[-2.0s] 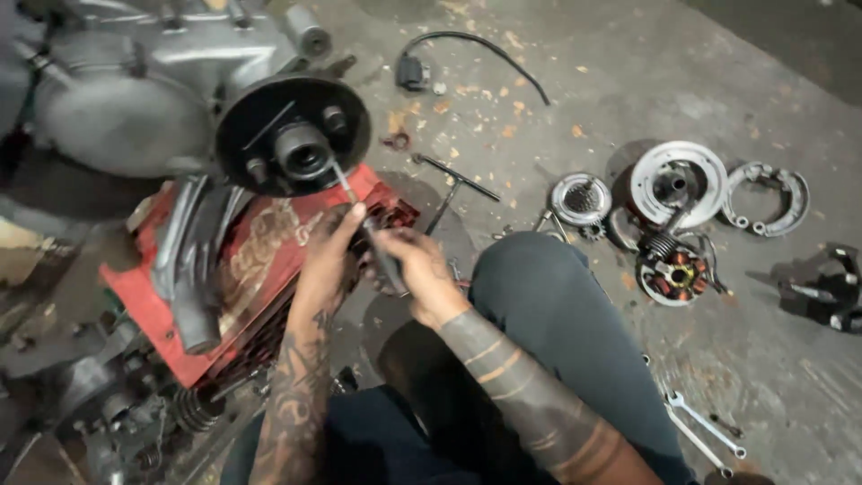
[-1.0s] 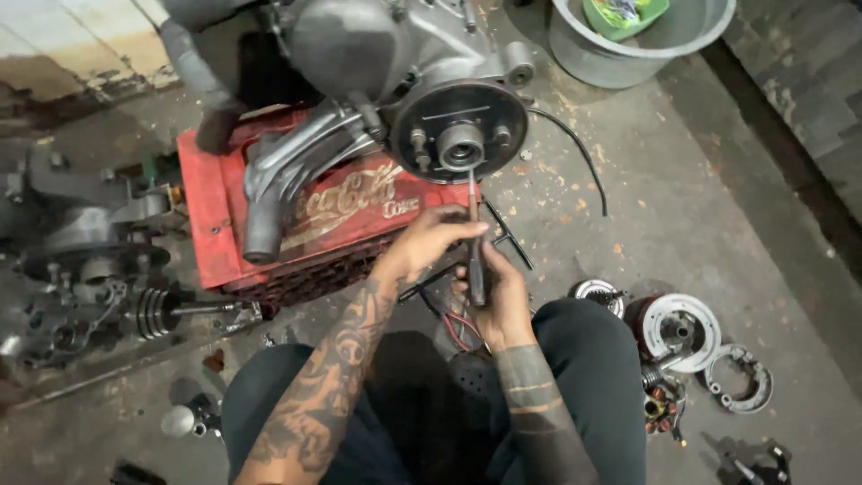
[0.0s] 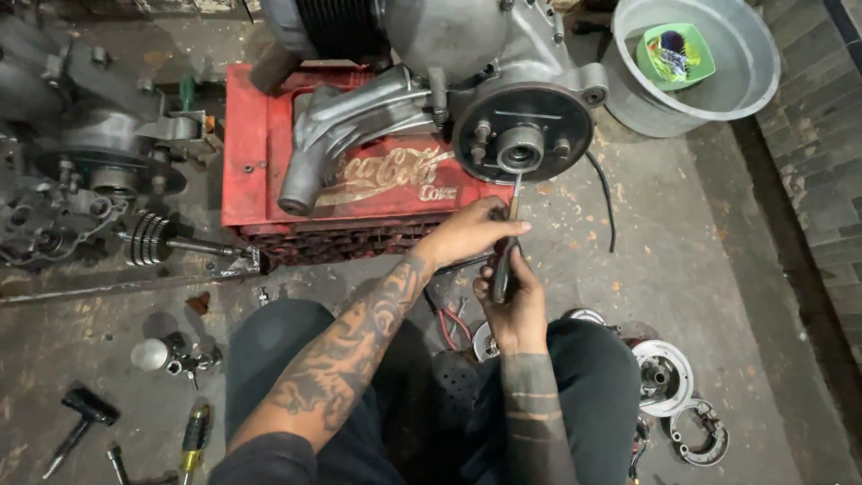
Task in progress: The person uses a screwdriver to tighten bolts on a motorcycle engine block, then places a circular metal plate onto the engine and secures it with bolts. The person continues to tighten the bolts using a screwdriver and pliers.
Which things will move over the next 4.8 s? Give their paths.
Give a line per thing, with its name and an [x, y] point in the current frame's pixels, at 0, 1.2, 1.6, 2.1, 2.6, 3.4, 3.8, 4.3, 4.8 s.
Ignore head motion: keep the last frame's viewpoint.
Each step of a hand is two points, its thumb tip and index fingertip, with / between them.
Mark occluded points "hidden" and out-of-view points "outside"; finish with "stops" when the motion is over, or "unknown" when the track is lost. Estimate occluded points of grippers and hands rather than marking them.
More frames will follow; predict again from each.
black-handled screwdriver: [509, 240] [512, 238] [516, 237] [515, 239] [510, 239] [520, 235] [517, 240] [444, 234] [408, 181]
left hand: [529, 230]/[516, 227] [527, 237]/[516, 216] [525, 232]/[520, 217] [519, 236]/[515, 218] [515, 235]/[510, 216] [524, 240]/[516, 242] [518, 220]/[516, 215] [473, 219]/[469, 215] [424, 198]/[440, 184]
right hand: [520, 248]/[504, 253] [526, 237]/[503, 236] [506, 252]/[519, 246] [509, 256]/[522, 249] [517, 247]/[516, 247] [513, 252]/[520, 247] [534, 249]/[506, 238] [443, 272]/[458, 255] [425, 283]/[439, 262]

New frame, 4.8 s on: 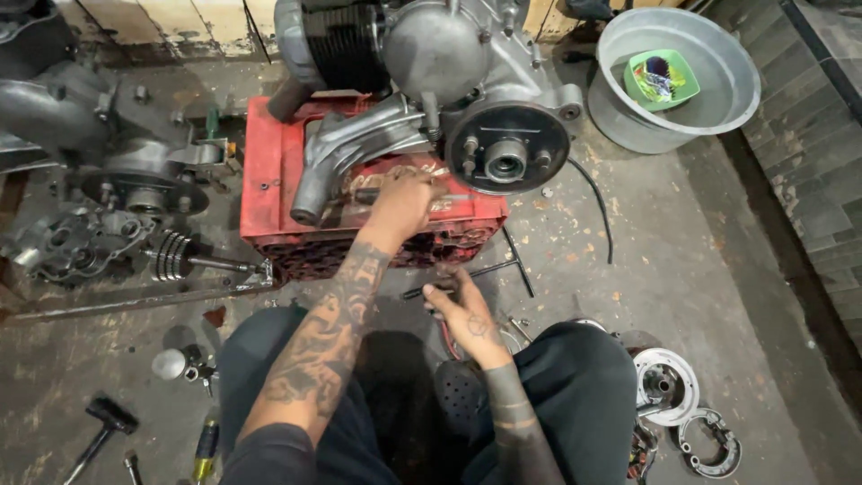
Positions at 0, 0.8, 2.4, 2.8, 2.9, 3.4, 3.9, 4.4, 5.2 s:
black-handled screwdriver: [411, 197] [407, 184] [413, 222] stops
green and yellow pliers: hidden hidden [535, 420] [505, 428] [512, 436] outside outside [563, 375] [501, 246]
right hand: [427, 288]/[439, 270] [452, 298]/[459, 270] [554, 451]/[559, 441] [499, 443]/[510, 430] [502, 449]/[514, 443] outside outside [566, 426]/[561, 392] [508, 298]/[493, 267]

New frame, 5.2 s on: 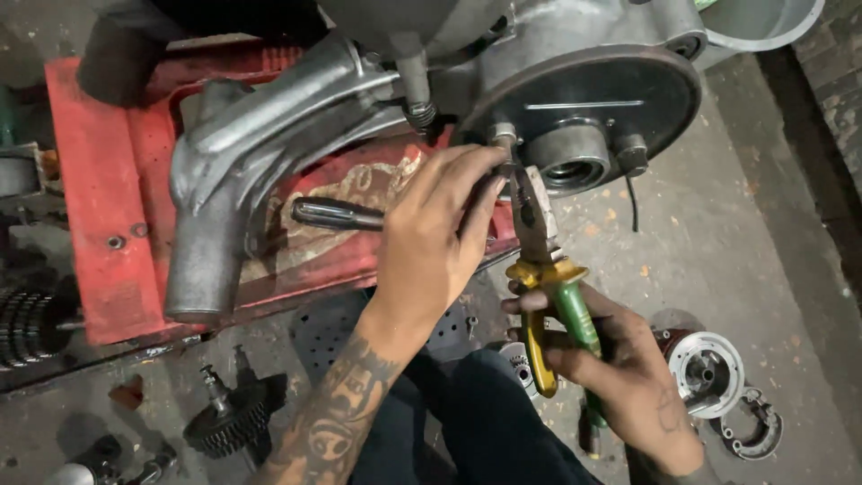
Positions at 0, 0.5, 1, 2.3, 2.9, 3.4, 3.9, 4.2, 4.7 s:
green and yellow pliers: [548, 283] [560, 282] [557, 280] [552, 300] [496, 353] [501, 357] [524, 366] [525, 369] [543, 365]
left hand: [499, 188]/[500, 150] [497, 197]/[516, 159] [494, 198]/[514, 160] [514, 181]/[511, 163] [411, 301]/[429, 278] [307, 281]/[304, 261] [320, 294]/[326, 255] [334, 281]/[340, 255] [323, 271]/[337, 240]
right hand: [560, 367]/[526, 304] [562, 364]/[538, 293] [542, 351]/[531, 274] [538, 348]/[540, 299] [512, 410]/[491, 346] [526, 415]/[520, 354] [543, 423]/[531, 369] [537, 424]/[530, 374] [545, 422]/[544, 366]

